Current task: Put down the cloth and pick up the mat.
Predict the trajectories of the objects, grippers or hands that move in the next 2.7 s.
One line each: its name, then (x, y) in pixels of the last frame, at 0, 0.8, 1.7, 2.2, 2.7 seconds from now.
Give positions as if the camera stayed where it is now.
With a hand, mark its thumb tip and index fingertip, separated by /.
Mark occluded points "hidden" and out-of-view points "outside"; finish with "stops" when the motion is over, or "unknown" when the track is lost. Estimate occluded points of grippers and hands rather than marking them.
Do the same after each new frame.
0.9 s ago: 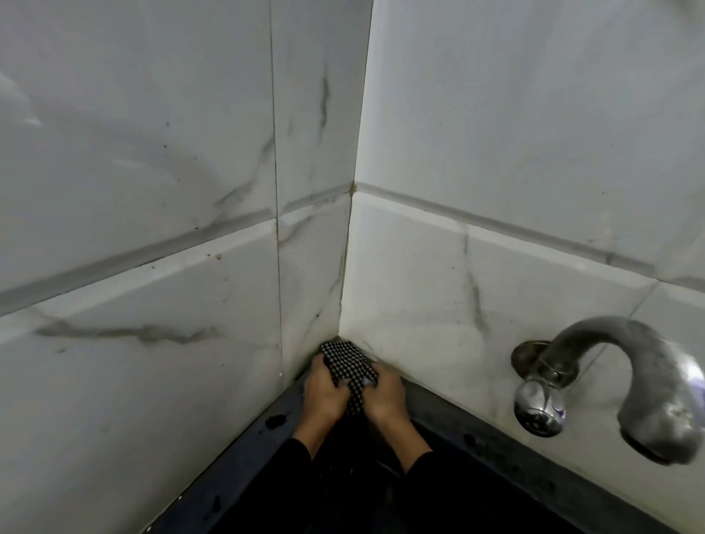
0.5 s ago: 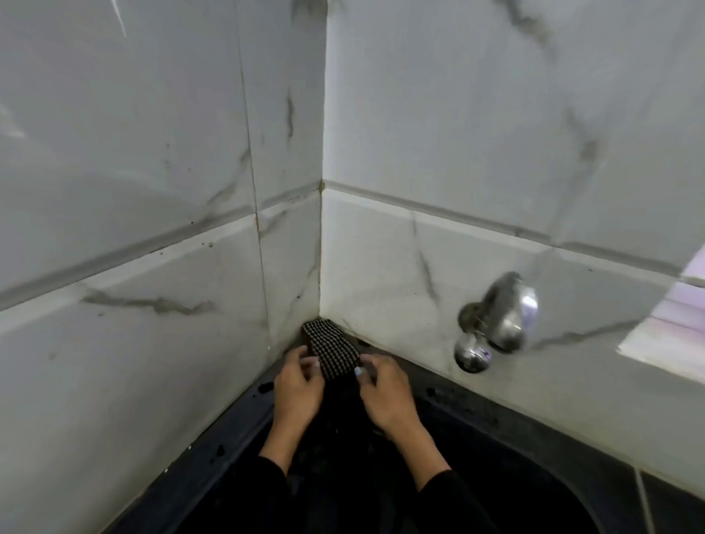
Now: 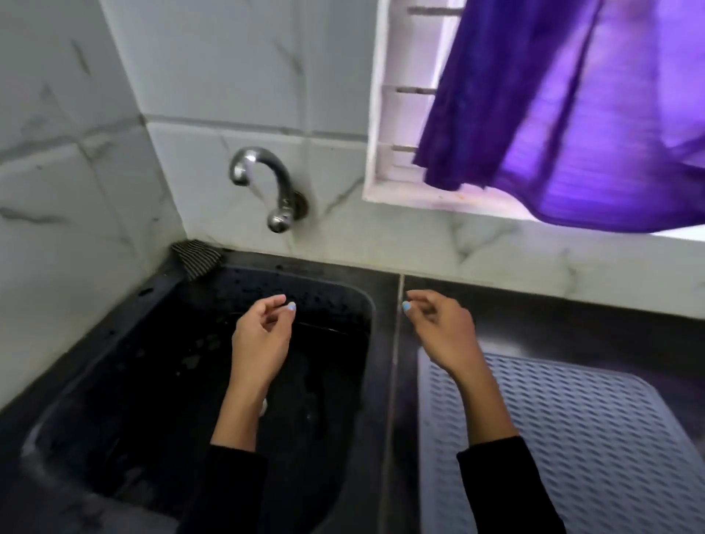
grey wavy silicone mat: (562, 457) (622, 501) (571, 390) (474, 360) (484, 376)
left hand: (293, 305)/(289, 297) (452, 427)/(432, 436) (487, 474)/(470, 464) (452, 528)/(418, 511) (463, 491)/(435, 464)
right hand: (405, 305)/(403, 296) outside (559, 271)/(547, 260) (458, 268)/(449, 262) (502, 395)/(497, 369)

